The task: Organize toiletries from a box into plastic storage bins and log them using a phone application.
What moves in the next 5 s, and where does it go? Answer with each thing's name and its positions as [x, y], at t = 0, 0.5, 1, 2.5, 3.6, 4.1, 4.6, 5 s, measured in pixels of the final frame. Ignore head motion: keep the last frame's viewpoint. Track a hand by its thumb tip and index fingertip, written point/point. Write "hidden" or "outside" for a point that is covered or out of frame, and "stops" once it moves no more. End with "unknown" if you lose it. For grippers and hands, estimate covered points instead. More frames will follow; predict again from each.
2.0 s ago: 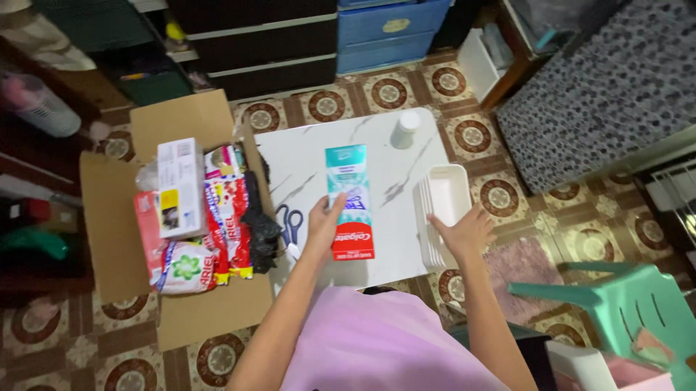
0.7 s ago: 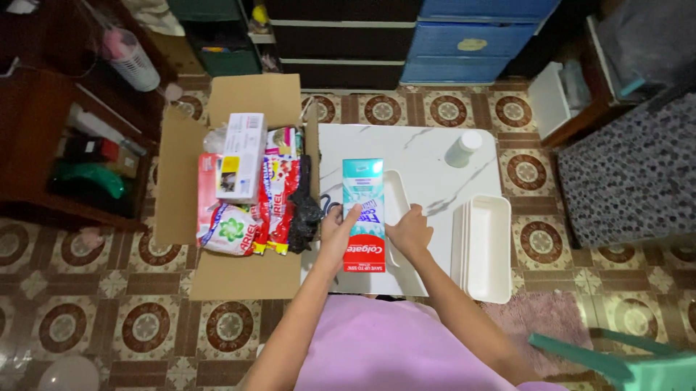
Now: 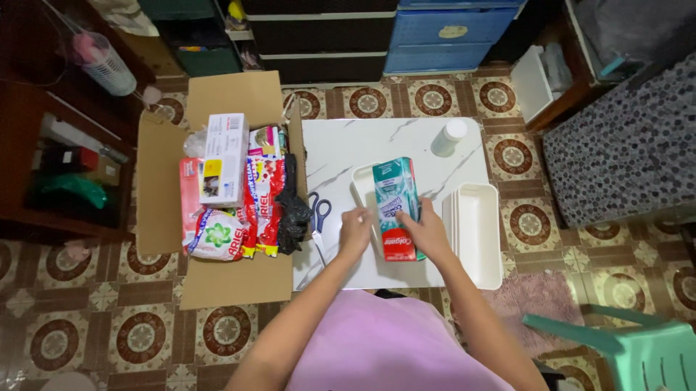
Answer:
teal and red Colgate toothpaste box: [398, 210] [390, 205] [385, 205] [396, 212] stops
white plastic storage bin: [368, 206] [378, 221] [378, 215] [375, 234] [384, 218] stops
white Hapee toothpaste box: [223, 160] [223, 160] [223, 160] [376, 135] [387, 217] [377, 206] [373, 206] [380, 215]
left hand: [369, 210]/[368, 218] [375, 225]/[368, 232] [378, 224]/[370, 227] [374, 169]/[346, 141] [375, 233]/[373, 234] [372, 232]/[376, 232] [371, 231]/[375, 227] [368, 223]/[370, 226]
right hand: [398, 212]/[413, 201] [383, 213]/[402, 202] [377, 223]/[388, 197] [411, 166]/[395, 145] [386, 215]/[398, 206] [371, 215]/[389, 186] [360, 214]/[371, 185] [394, 208]/[406, 189]

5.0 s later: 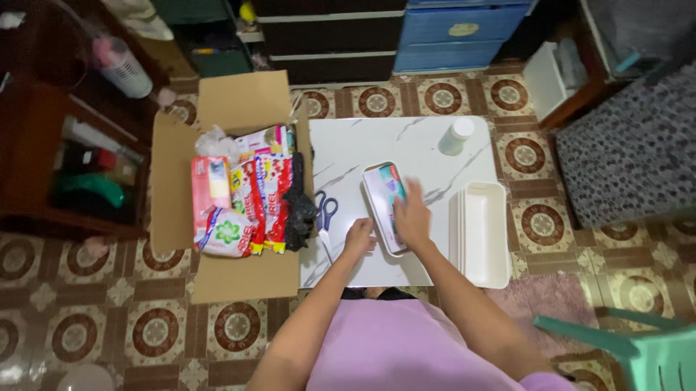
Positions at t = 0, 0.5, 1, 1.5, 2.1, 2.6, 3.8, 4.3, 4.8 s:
teal and red Colgate toothpaste box: [397, 198] [424, 237] [500, 312] outside outside outside outside outside outside
white plastic storage bin: [388, 210] [402, 236] [441, 287] outside outside outside outside outside outside
white Hapee toothpaste box: [382, 211] [386, 228] [419, 266] outside outside outside outside outside outside
left hand: [371, 219]/[373, 222] [389, 231]/[380, 218] [424, 275]/[421, 250] outside outside outside outside outside outside
right hand: [395, 202]/[405, 182] [409, 256]/[412, 260] [426, 311]/[429, 317] outside outside outside outside outside outside

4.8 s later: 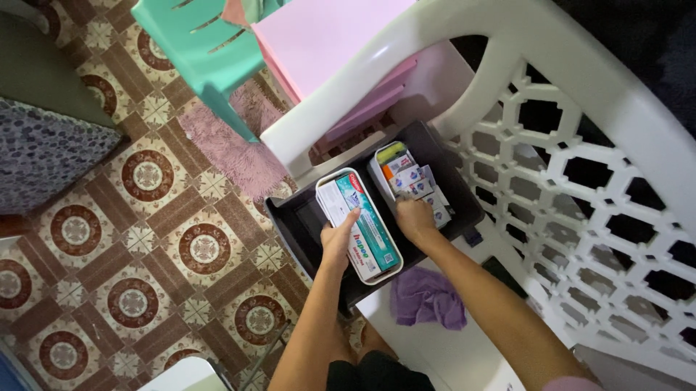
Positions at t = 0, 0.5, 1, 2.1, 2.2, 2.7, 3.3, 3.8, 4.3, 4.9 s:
teal and red Colgate toothpaste box: [367, 220] [388, 209] [389, 159] hidden hidden hidden hidden hidden hidden hidden
white plastic storage bin: [359, 226] [382, 214] [384, 177] [399, 184] [399, 184] [399, 184] [399, 184] [399, 184] hidden hidden
white Hapee toothpaste box: [347, 230] [367, 217] [377, 174] hidden hidden hidden hidden hidden hidden hidden
white bin of toothpaste tubes: [359, 208] [349, 215] [349, 215] [349, 215] [356, 213] [372, 198] [374, 199] [374, 199] hidden hidden
white bin of soap boxes: [411, 188] [444, 189] [454, 194] [426, 173] [426, 173] [426, 173] [426, 173] [426, 173] hidden hidden
left hand: [356, 211]/[350, 211] [378, 199]/[371, 199] [395, 184]/[394, 190] [373, 188]/[372, 192] [354, 204]/[341, 200] [366, 207]/[350, 194] [348, 234]/[338, 218] [270, 365]/[264, 341] outside outside
right hand: [401, 209]/[402, 208] [425, 224]/[432, 226] [430, 227]/[439, 227] [406, 227]/[411, 211] [396, 243]/[400, 235] [386, 260]/[383, 251] [382, 255]/[380, 252] [289, 318]/[283, 318] outside outside

